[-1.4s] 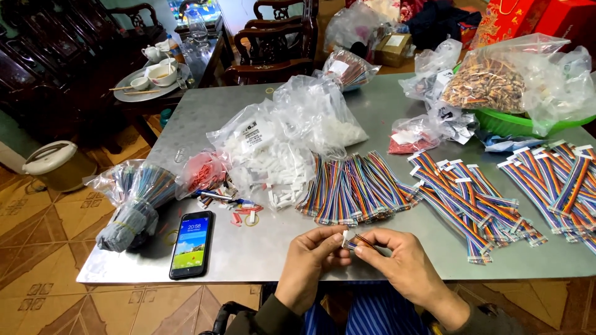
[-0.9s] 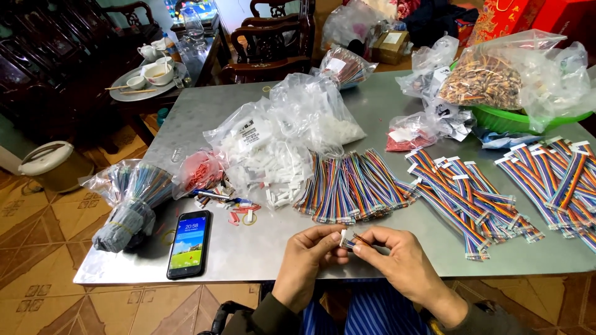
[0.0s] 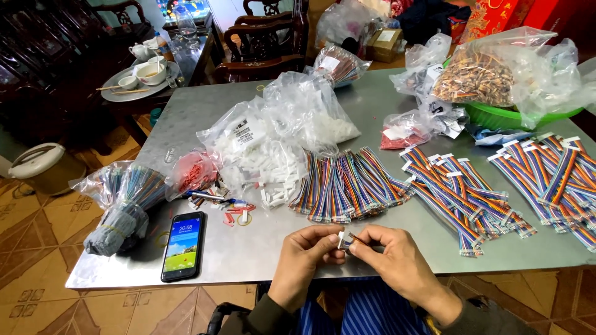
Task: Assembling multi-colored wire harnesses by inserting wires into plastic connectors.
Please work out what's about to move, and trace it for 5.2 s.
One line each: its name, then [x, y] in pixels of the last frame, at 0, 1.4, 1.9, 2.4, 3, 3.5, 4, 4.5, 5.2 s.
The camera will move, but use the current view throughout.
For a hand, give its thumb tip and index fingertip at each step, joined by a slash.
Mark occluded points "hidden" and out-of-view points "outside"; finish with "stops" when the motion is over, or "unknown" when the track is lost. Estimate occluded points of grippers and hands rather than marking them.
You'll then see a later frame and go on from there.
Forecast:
rainbow ribbon cable: [354, 241] [354, 240] [355, 240] [349, 244] [351, 244] [378, 236] [349, 211] [345, 210] [369, 240]
white plastic connector: [342, 240] [342, 237] [342, 237] [343, 231] [343, 231] [375, 195] [343, 169] [339, 165] [359, 193]
left hand: [339, 238]/[343, 230] [340, 240]/[343, 232] [340, 240]/[344, 233] [344, 233]/[346, 243] [339, 230]/[336, 245] [387, 270]/[383, 258] [359, 249]/[349, 258] [357, 250]/[336, 253] [376, 263]/[369, 252]
right hand: [351, 245]/[359, 258] [348, 245]/[349, 254] [348, 242]/[344, 250] [348, 240]/[344, 245] [343, 245]/[349, 254] [374, 210]/[371, 211] [348, 241]/[353, 243] [350, 237]/[353, 239] [371, 213]/[372, 220]

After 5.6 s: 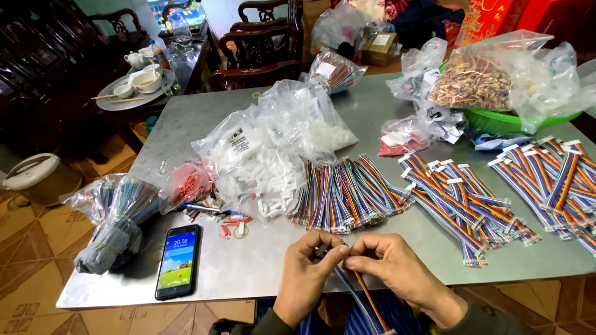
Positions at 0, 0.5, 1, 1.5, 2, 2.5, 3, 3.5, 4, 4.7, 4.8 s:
rainbow ribbon cable: [361, 294] [364, 296] [378, 278] [382, 287] [381, 289] [382, 290] [382, 290] [381, 290] [381, 282] stops
white plastic connector: [352, 215] [344, 229] [336, 244] [338, 245] [338, 245] [338, 246] [339, 246] [338, 244] [334, 240] stops
left hand: [347, 247]/[340, 251] [346, 247]/[342, 249] [343, 245]/[343, 237] [336, 242]/[339, 236] [335, 242]/[339, 238] [335, 242]/[339, 238] [337, 243]/[341, 239] [335, 242]/[339, 238] [331, 236]/[334, 233] stops
right hand: [345, 262]/[351, 267] [346, 262]/[354, 270] [353, 245]/[353, 251] [357, 248]/[360, 255] [355, 252]/[358, 258] [355, 252]/[358, 259] [354, 252]/[358, 258] [354, 252]/[357, 258] [348, 243]/[354, 250] stops

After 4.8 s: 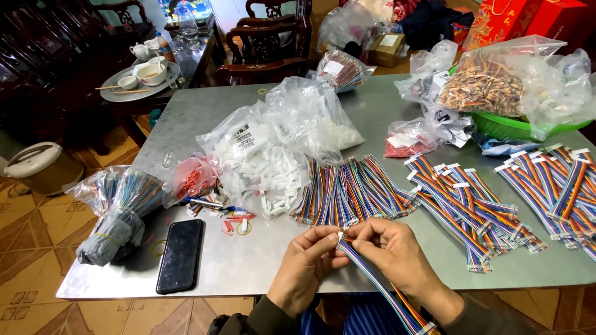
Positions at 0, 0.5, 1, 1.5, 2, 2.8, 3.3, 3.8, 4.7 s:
rainbow ribbon cable: [386, 284] [379, 285] [374, 284] [371, 274] [375, 273] [371, 271] [373, 272] [375, 273] [372, 266]
white plastic connector: [340, 239] [338, 236] [336, 235] [334, 234] [332, 233] stops
left hand: [338, 237]/[340, 233] [338, 236]/[339, 228] [336, 229]/[340, 237] [331, 224]/[338, 223] [332, 232]/[337, 226] [328, 231]/[329, 225] [329, 230]/[329, 225] [332, 232]/[334, 225] [333, 234]/[331, 224]
right hand: [354, 242]/[359, 251] [351, 243]/[355, 251] [346, 241]/[346, 248] [345, 226]/[343, 231] [348, 225]/[348, 229] [344, 233]/[347, 239] [344, 231]/[345, 238] [347, 232]/[349, 241] [341, 232]/[343, 241]

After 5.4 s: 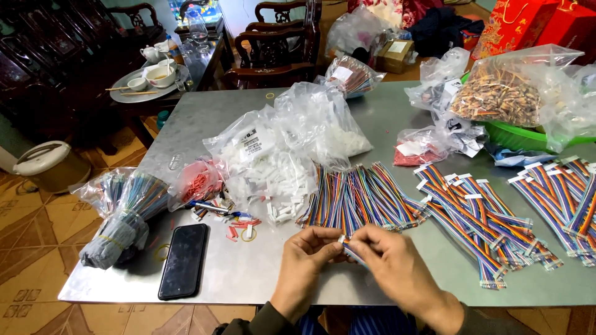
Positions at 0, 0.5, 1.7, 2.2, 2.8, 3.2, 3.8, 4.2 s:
rainbow ribbon cable: [359, 257] [355, 256] [366, 285] [419, 268] [409, 273] [413, 275] [388, 300] [395, 234]
white plastic connector: [342, 239] [345, 240] hidden [377, 217] [368, 224] [369, 226] [371, 222] [373, 218]
clear bag of bundled wires: [119, 216] [119, 216] [119, 216] [128, 210] [148, 172] stops
black smartphone: [183, 262] [183, 262] [183, 262] [183, 262] [188, 252] [124, 250] [118, 261] [118, 261]
left hand: [342, 245]/[340, 236] [344, 247]/[341, 239] [323, 246]/[323, 242] [130, 249]/[98, 237] [205, 255]/[171, 228] [141, 245]/[115, 233] [340, 257]/[343, 261] [327, 244]/[332, 238]
right hand: [349, 245]/[351, 253] [349, 245]/[353, 253] [338, 260]/[350, 266] [396, 241]/[400, 250] [387, 244]/[393, 254] [388, 246]/[396, 258] [357, 276]/[364, 283] [395, 244]/[395, 245]

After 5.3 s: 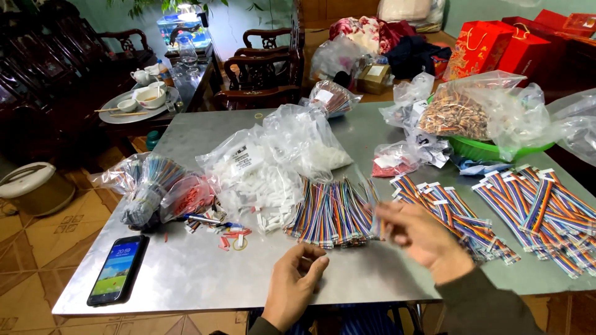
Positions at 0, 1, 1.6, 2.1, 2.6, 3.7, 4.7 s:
rainbow ribbon cable: [377, 212] [341, 263] [349, 248] [371, 264] [368, 286] [370, 279] [372, 281]
left hand: [325, 258]/[325, 261] [339, 284]/[336, 293] [344, 292]/[340, 304] [361, 302]/[359, 315] [348, 282]/[347, 270] [275, 218]/[271, 207] [277, 253]/[286, 233]
right hand: [377, 209]/[367, 211] [343, 279]/[347, 287] [336, 285]/[334, 284] [361, 253]/[368, 256] [355, 259]/[369, 267] [342, 255]/[346, 264] [342, 255]/[352, 265]

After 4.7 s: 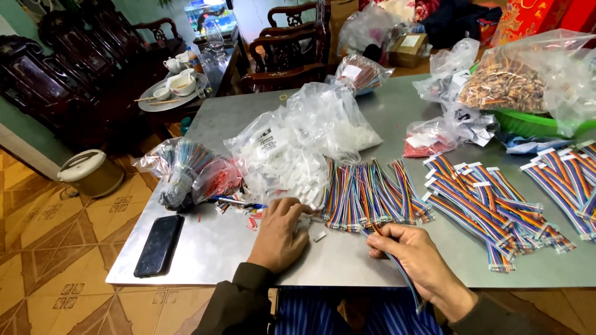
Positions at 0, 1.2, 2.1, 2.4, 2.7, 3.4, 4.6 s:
rainbow ribbon cable: [400, 265] [364, 226] [365, 228] [366, 229] stops
white plastic connector: hidden [344, 223] [353, 225] [354, 227] stops
left hand: [302, 235]/[312, 215] [345, 224]/[344, 222] [351, 224]/[357, 214] [351, 226]/[359, 216] [353, 229]/[358, 218] [350, 230]/[357, 218] [351, 234]/[359, 224]
right hand: [369, 238]/[380, 248] [368, 228]/[368, 235] [364, 231]/[366, 241] [364, 233]/[372, 244] [364, 235]/[379, 248] [362, 236]/[366, 246] [361, 236]/[365, 251]

